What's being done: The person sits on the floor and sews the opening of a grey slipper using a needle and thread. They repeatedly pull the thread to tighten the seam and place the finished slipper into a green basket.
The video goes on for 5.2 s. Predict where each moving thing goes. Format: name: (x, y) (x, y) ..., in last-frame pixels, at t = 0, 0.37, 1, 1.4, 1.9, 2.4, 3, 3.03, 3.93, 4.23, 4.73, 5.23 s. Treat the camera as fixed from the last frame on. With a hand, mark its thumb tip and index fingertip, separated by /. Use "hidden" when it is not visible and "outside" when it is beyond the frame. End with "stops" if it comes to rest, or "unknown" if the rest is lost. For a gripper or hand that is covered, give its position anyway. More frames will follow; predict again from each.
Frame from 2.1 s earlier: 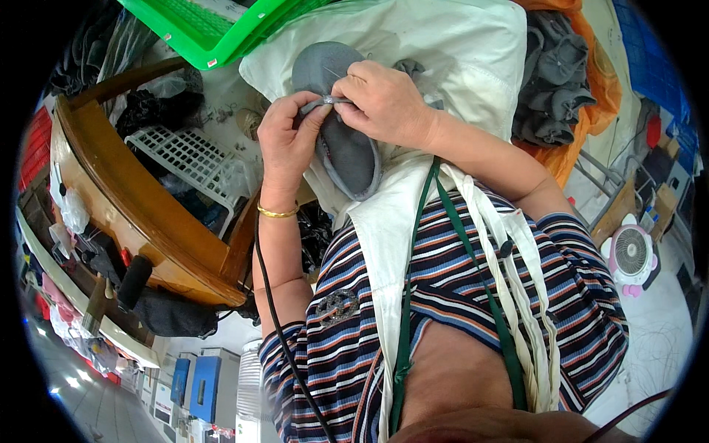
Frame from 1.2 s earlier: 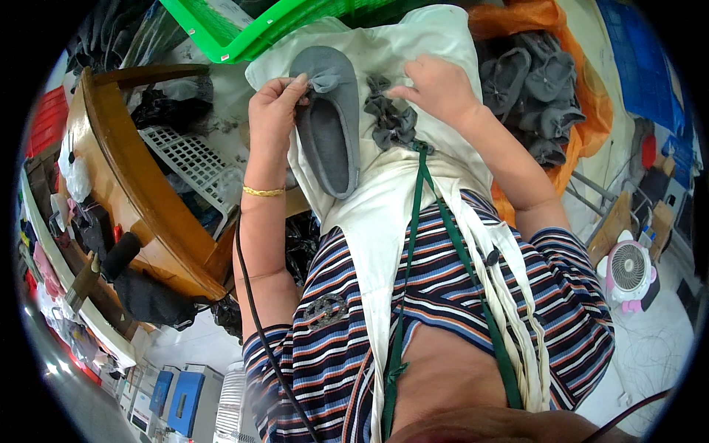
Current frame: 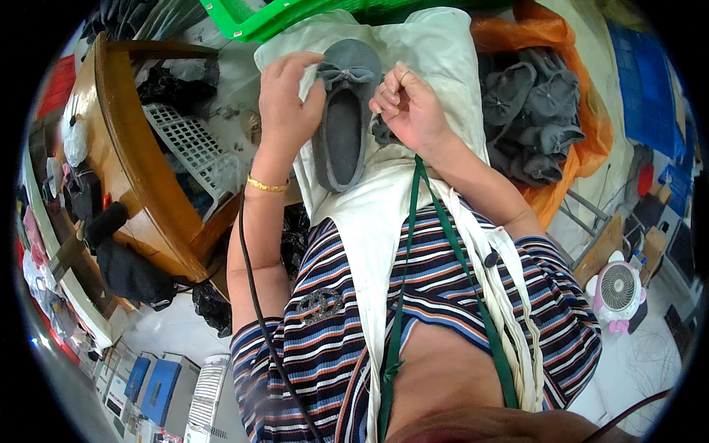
grey slipper with bow: (343, 114) (344, 117) (343, 127) (349, 125) (350, 105) (354, 120) (357, 119) (357, 119) (355, 120) (355, 121) (350, 124) (360, 121)
sewing needle with thread: (394, 73) (382, 60) (331, 74) (388, 144) (379, 187) (342, 85) (339, 89) (339, 89) (336, 81) (335, 81) (331, 81) (331, 70)
left hand: (320, 82)/(321, 60) (338, 83)/(338, 70) (313, 86)/(300, 86) (333, 88)/(304, 81) (325, 56)/(303, 71) (319, 70)/(318, 75) (321, 72)/(320, 76) (321, 73)/(320, 76) (321, 75)/(319, 84) (321, 75)/(320, 84) (317, 76)/(315, 85) (330, 74)/(327, 84)
right hand: (402, 64)/(398, 91) (391, 58)/(380, 83) (333, 78)/(335, 104) (395, 157)/(394, 149) (391, 203)/(383, 188) (351, 86)/(352, 92) (350, 90)/(349, 89) (350, 89)/(349, 89) (351, 89)/(351, 85) (351, 89)/(347, 83) (344, 91)/(343, 83) (343, 69)/(346, 66)

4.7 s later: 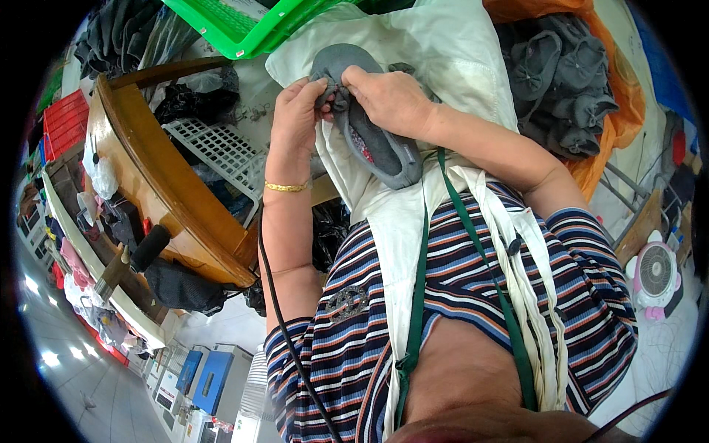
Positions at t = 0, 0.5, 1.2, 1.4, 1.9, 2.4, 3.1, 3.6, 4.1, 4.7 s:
grey slipper with bow: (367, 122) (376, 118) (379, 111) (380, 112) (378, 112) (377, 111) (376, 105) (372, 117) (386, 118) (397, 138)
sewing needle with thread: (340, 82) (335, 74) (466, 25) (447, 29) (362, 67) (363, 57) (380, 4) (339, 30) hidden hidden
left hand: (325, 80)/(326, 88) (337, 76)/(337, 85) (345, 73)/(347, 78) (344, 69)/(345, 78) (337, 75)/(337, 93) (323, 67)/(313, 69) (354, 90)/(340, 63) (343, 83)/(338, 61) (380, 61)/(372, 60) (406, 79)/(404, 67)
right hand: (355, 90)/(353, 82) (347, 71)/(350, 67) outside/(481, 3) (454, 7)/(449, 8) (365, 78)/(370, 66) (377, 77)/(379, 72) (383, 13)/(394, 10) (341, 29)/(350, 54) (404, 38)/(406, 68) (418, 94)/(417, 109)

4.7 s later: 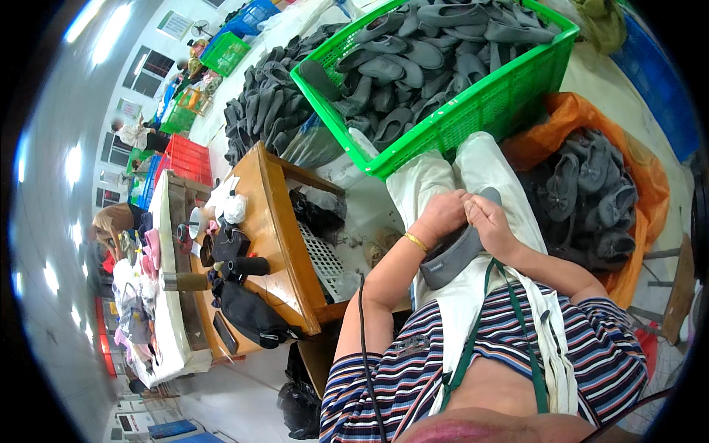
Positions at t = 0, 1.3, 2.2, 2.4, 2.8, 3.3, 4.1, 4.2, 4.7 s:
grey slipper with bow: (460, 246) (437, 235) (450, 231) (442, 235) (435, 233) stops
sewing needle with thread: hidden hidden hidden (461, 199) (443, 192) (447, 181) (479, 175) (485, 167) (435, 248)
left hand: (468, 212)/(467, 204) (453, 199)/(448, 194) (449, 202)/(443, 210) (440, 206)/(437, 212) (435, 199)/(434, 199) (423, 195)/(424, 198) (434, 203)/(427, 196) (433, 203)/(425, 189) (440, 205)/(434, 210)
right hand: (468, 207)/(468, 218) (458, 197)/(455, 207) (475, 219)/(474, 215) (466, 205)/(463, 202) (449, 199)/(451, 199) (448, 187)/(447, 191) (481, 179)/(481, 182) (493, 172)/(489, 172) (438, 251)/(437, 251)

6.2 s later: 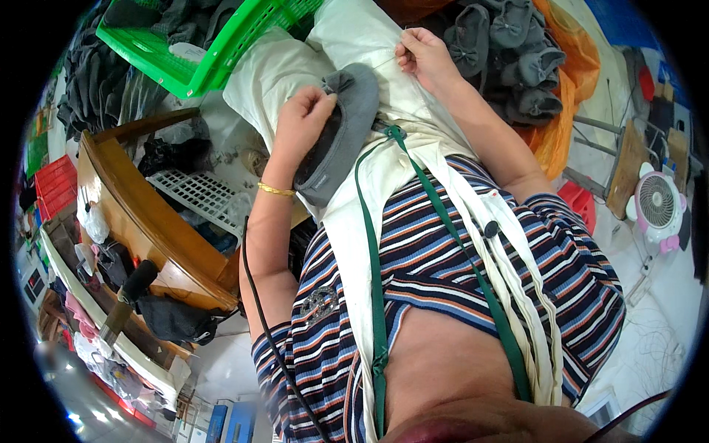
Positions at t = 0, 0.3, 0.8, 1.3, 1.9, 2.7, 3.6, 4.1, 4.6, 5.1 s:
grey slipper with bow: (341, 133) (376, 142) (393, 147) (381, 143) (374, 139) (385, 143) (380, 148) (381, 146) (384, 142) (389, 134)
sewing needle with thread: (401, 37) (418, 39) (433, 30) (387, 54) (344, 81) (359, 93) (360, 94) (370, 99) (467, 26) (395, 55)
thread snips on green strap: hidden hidden hidden (403, 130) (425, 94) (463, 47) (384, 94) (392, 120) (401, 154) (401, 154)
left hand: (332, 99)/(329, 108) (366, 106)/(359, 107) (370, 99)/(365, 95) (360, 91)/(352, 78) (348, 84)/(336, 78) (356, 92)/(343, 85) (354, 91)/(341, 85) (353, 93)/(338, 83) (369, 143)/(366, 133) (383, 138)/(370, 130)
right hand: (403, 34)/(401, 40) (419, 40)/(417, 44) (437, 33)/(432, 39) (434, 20)/(440, 7) (425, 102)/(422, 89) (451, 33)/(459, 27) (384, 100)/(387, 90) (392, 136)/(391, 113) (481, 25)/(475, 29) (395, 63)/(399, 54)

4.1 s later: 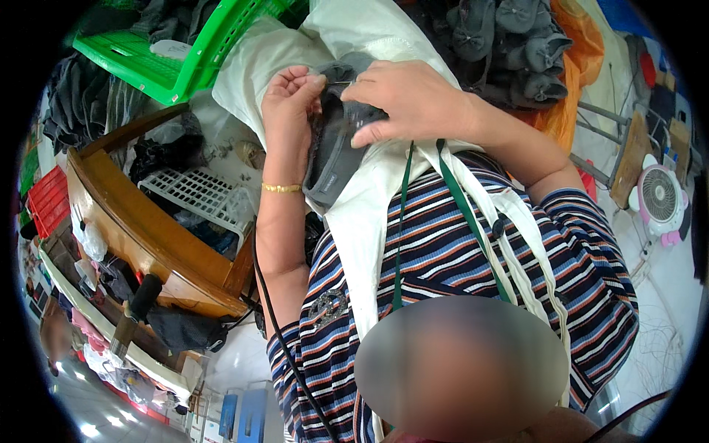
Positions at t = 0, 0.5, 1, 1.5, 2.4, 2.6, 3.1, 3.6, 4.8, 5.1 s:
grey slipper with bow: (341, 133) (341, 121) (345, 108) (311, 113) (316, 138) (324, 141) (312, 96) (312, 60) (513, 26) (513, 26)
sewing needle with thread: (338, 83) outside (364, 35) hidden hidden hidden (356, 53) hidden (361, 45) (342, 74)
thread snips on green strap: (358, 102) (364, 137) stops
small grey fabric bow: hidden hidden hidden hidden hidden hidden hidden hidden (320, 55) (323, 93)
left hand: (321, 78)/(306, 70) (340, 128)/(336, 118) (355, 121)/(342, 114) (314, 123)/(313, 111) (324, 126)/(330, 128) (332, 124)/(337, 130) (243, 109)/(297, 88) (246, 83)/(299, 39) (301, 48)/(301, 53) (315, 99)/(304, 83)
right hand: (360, 119)/(359, 96) outside/(447, 1) (363, 44)/(369, 33) (333, 99)/(337, 80) (331, 119)/(345, 109) (351, 140)/(370, 125) (362, 58)/(355, 62) (344, 49)/(328, 72) (363, 51)/(359, 49) (340, 88)/(339, 84)

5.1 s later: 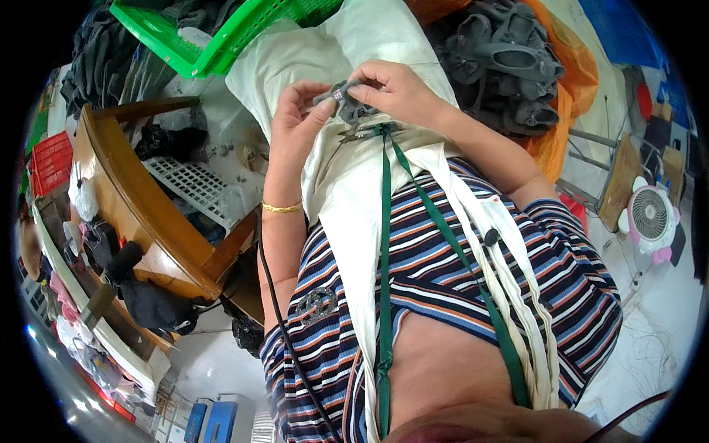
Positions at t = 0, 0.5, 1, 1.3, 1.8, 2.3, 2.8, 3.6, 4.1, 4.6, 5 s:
sewing needle with thread: (357, 81) (367, 88) (372, 118) (372, 121) (371, 132) (366, 138) hidden hidden hidden hidden hidden
small grey fabric bow: (338, 95) (336, 122) (345, 139) (345, 143) (349, 148) (354, 150) (365, 137) (359, 133) (363, 124) (365, 127) (368, 128)
left hand: (330, 99)/(322, 84) (335, 128)/(331, 117) (344, 144)/(340, 133) (343, 148)/(339, 135) (348, 152)/(344, 140) (354, 154)/(349, 142) (363, 140)/(359, 128) (364, 137)/(361, 123) (367, 124)/(363, 111) (367, 124)/(365, 115) (370, 124)/(366, 116)
right hand: (353, 94)/(353, 90) (365, 101)/(361, 96) (374, 127)/(364, 126) (375, 131)/(363, 129) (373, 143)/(363, 141) (374, 147)/(367, 146) (377, 126)/(371, 133) (371, 129)/(359, 122) (375, 117)/(359, 113) (376, 122)/(367, 118) (378, 120)/(371, 120)

